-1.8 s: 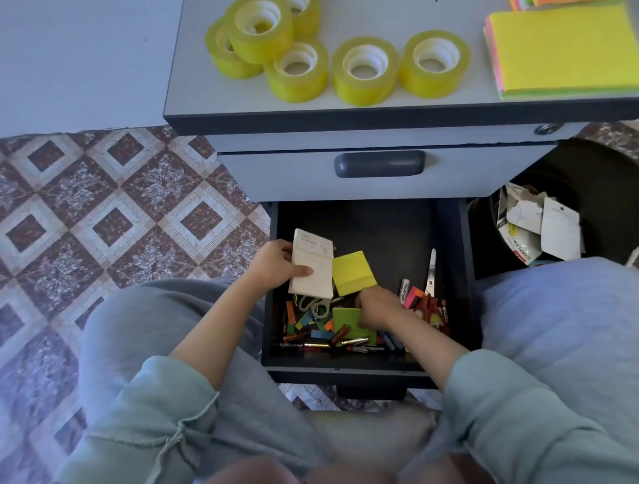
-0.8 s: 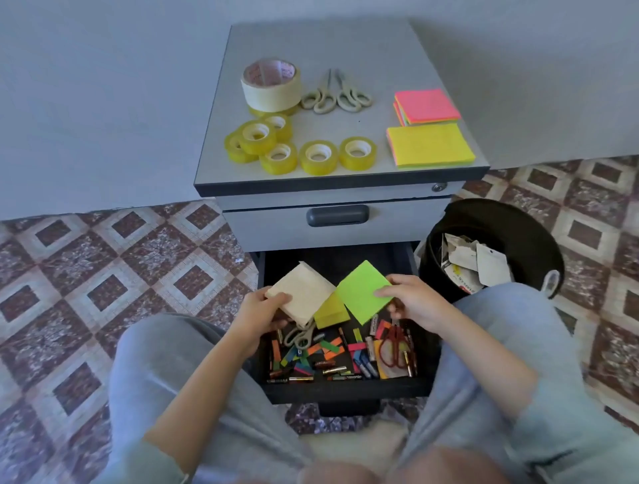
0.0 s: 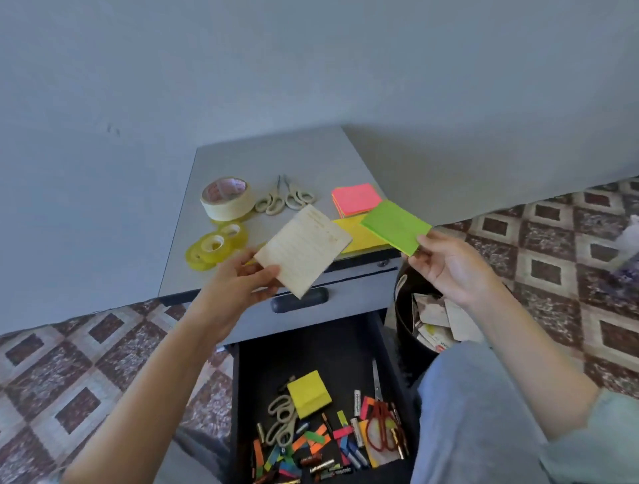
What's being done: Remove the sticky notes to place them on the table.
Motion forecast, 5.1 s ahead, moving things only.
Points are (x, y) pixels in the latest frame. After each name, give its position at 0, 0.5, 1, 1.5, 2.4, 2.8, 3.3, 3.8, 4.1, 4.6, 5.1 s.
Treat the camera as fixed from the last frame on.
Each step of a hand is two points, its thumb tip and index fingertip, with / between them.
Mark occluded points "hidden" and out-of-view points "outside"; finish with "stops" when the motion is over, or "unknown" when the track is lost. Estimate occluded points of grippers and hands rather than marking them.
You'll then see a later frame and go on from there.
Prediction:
white lined notepad: (304, 250) (358, 218) (364, 226) stops
green sticky note pad: (396, 227) (446, 208) (442, 214) (431, 210) (361, 193) stops
yellow sticky note pad: (310, 393) (310, 393) (310, 393) (310, 393) (310, 393) (310, 393) (310, 393) (310, 393) (310, 393) (314, 392) (322, 388)
pink and orange sticky note pad: (380, 444) (380, 444) (380, 444) (380, 444) (380, 444) (380, 444) (380, 444) (380, 444) (380, 444) (376, 438) (358, 427)
left hand: (278, 268)/(280, 252) (329, 213)/(331, 204) (335, 220)/(338, 215) (334, 227)/(328, 217) (308, 213)/(305, 208) (301, 221)/(310, 223) (284, 378)/(297, 379) (293, 397)/(297, 403) (293, 384)/(296, 387) (306, 391)/(299, 372) (315, 395)/(302, 377)
right hand: (413, 236)/(404, 228) (458, 223)/(450, 215) (456, 226)/(447, 223) (447, 217)/(442, 216) (377, 183)/(380, 190) (385, 188)/(380, 190) (328, 360)/(329, 366) (369, 413)/(368, 416) (378, 423)/(370, 415) (368, 418)/(365, 412) (353, 408)/(359, 412)

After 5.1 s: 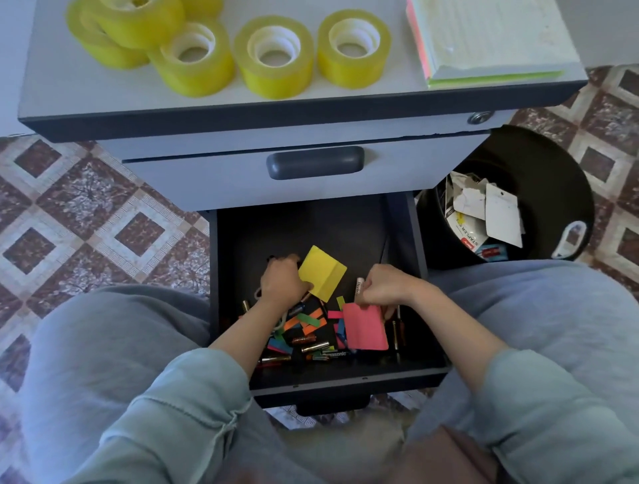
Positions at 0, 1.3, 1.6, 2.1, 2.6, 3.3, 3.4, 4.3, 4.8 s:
yellow sticky note pad: (321, 272) (289, 268) (346, 227) outside outside outside outside hidden hidden
pink and orange sticky note pad: (365, 326) (400, 275) (499, 214) outside outside outside outside outside outside
left hand: (312, 280)/(297, 257) (279, 286)/(282, 254) (316, 226)/(342, 226) outside outside outside outside (334, 31)/(335, 39) (302, 228)/(313, 240)
right hand: (360, 302)/(364, 306) (390, 250)/(371, 235) (476, 160)/(455, 170) outside outside outside outside outside (441, 132)/(451, 157)

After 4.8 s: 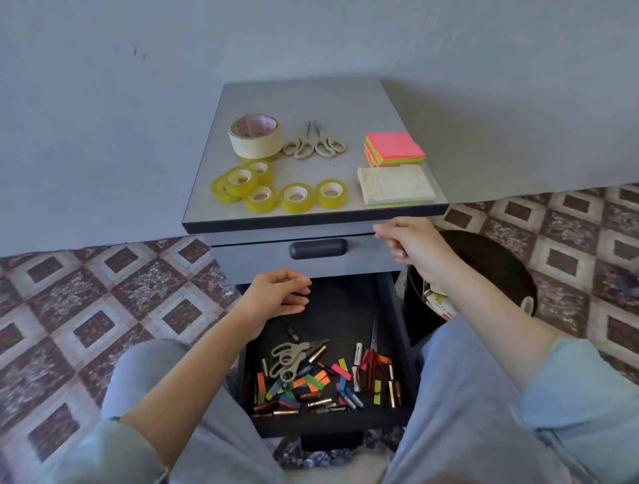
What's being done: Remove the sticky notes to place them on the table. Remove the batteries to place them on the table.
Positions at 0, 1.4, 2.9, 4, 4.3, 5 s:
red-handled scissors: (372, 354) (366, 354) (405, 121) (395, 136) (334, 127) (288, 132)
white-handled scissors: (295, 350) (303, 361) (332, 125) (349, 151) stops
left hand: (306, 277)/(311, 282) (304, 375)/(286, 366) (334, 134)/(304, 147) (225, 119)/(228, 132) (202, 147)/(211, 158) (212, 159)/(210, 154)
right hand: (374, 227)/(378, 238) (349, 383)/(376, 359) (364, 162)/(386, 155) (369, 172)/(383, 170) (312, 149)/(339, 153) (277, 153)/(298, 137)

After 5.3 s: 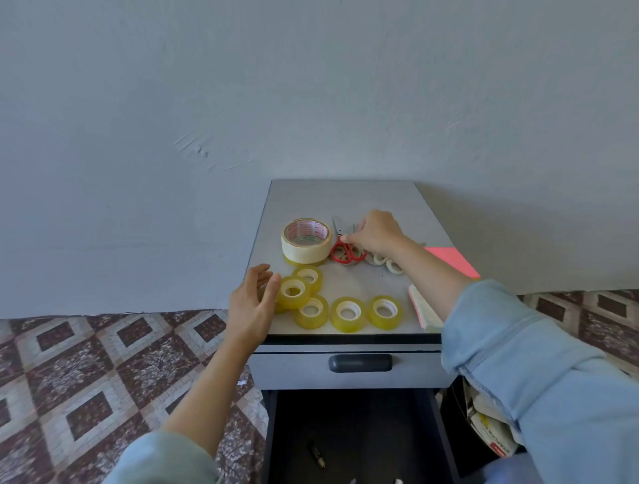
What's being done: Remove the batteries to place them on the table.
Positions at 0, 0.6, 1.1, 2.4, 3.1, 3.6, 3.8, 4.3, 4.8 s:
white-handled scissors: outside outside outside (339, 482) (381, 261) (390, 251) (385, 253) (375, 248) (375, 248)
white battery: outside outside outside (390, 455) (454, 269) (512, 301) (521, 310) (481, 313) (366, 269)
left hand: (277, 272)/(272, 264) (292, 412)/(275, 381) outside outside (394, 277)/(366, 286) (402, 241)/(383, 244) (397, 242)/(378, 244) (334, 210)/(324, 222) (257, 268)/(254, 266)
right hand: (339, 241)/(363, 243) (389, 439)/(394, 450) outside (388, 465)/(391, 473) (458, 278)/(456, 281) (518, 305)/(514, 305) (525, 311)/(522, 312) (485, 315)/(485, 295) (358, 270)/(365, 257)

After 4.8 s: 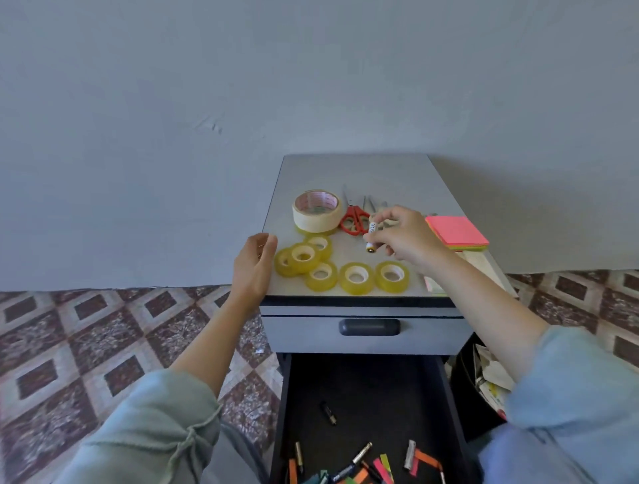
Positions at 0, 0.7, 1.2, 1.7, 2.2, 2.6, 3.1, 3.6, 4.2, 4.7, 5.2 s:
white battery: (372, 236) (334, 253) stops
white battery: (410, 454) (410, 454) (410, 454) (410, 454) (410, 450) (402, 448) (383, 442) (381, 457) (375, 429) (406, 339) (434, 276)
black and gold battery: (329, 412) (329, 412) (329, 412) (329, 412) (331, 416) (335, 440) hidden hidden (344, 419) (361, 324) (336, 250)
blue battery: (343, 473) (343, 473) (343, 473) (343, 473) (343, 473) (343, 473) hidden hidden (353, 422) (373, 328) (339, 249)
left hand: (268, 234)/(266, 234) (280, 240)/(269, 237) (263, 286)/(261, 279) (319, 429)/(321, 422) (326, 423)/(335, 399) (333, 435)/(329, 427) (349, 463)/(344, 454) (348, 471)/(340, 473) (358, 422)/(358, 428) (377, 326)/(376, 331) (350, 246)/(339, 220)
right hand: (365, 235)/(372, 222) (342, 242)/(336, 244) (357, 330)/(362, 335) (415, 455)/(408, 463) (407, 453)/(415, 462) (397, 454)/(406, 462) (387, 450)/(389, 453) (389, 465)/(389, 468) (368, 447)/(371, 423) (399, 348)/(400, 321) (429, 282)/(430, 261)

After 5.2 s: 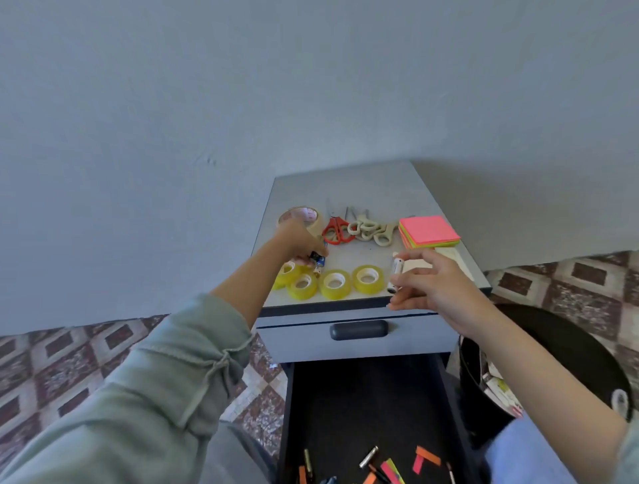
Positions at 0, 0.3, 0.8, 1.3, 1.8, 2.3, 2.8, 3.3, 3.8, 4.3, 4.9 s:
white battery: (395, 274) (422, 279) (408, 281) (389, 278) (346, 245) (338, 260) stops
black and gold battery: (316, 259) (319, 262) (321, 267) (330, 260) stops
left hand: (327, 255)/(316, 232) (331, 257)/(319, 248) (334, 254)/(319, 254) (322, 225)/(309, 240) (264, 251)/(262, 245) (269, 253)/(264, 249) (268, 251)/(264, 249) (283, 332)/(267, 315) (330, 437)/(327, 437) (338, 445)/(338, 447) (343, 448)/(343, 451)
right hand: (389, 280)/(391, 261) (414, 284)/(415, 268) (402, 286)/(403, 269) (383, 283)/(384, 267) (344, 252)/(344, 235) (339, 250)/(339, 253) (339, 246)/(334, 250) (339, 354)/(343, 356) (399, 427)/(405, 436) (425, 474)/(431, 466) (424, 474)/(428, 474)

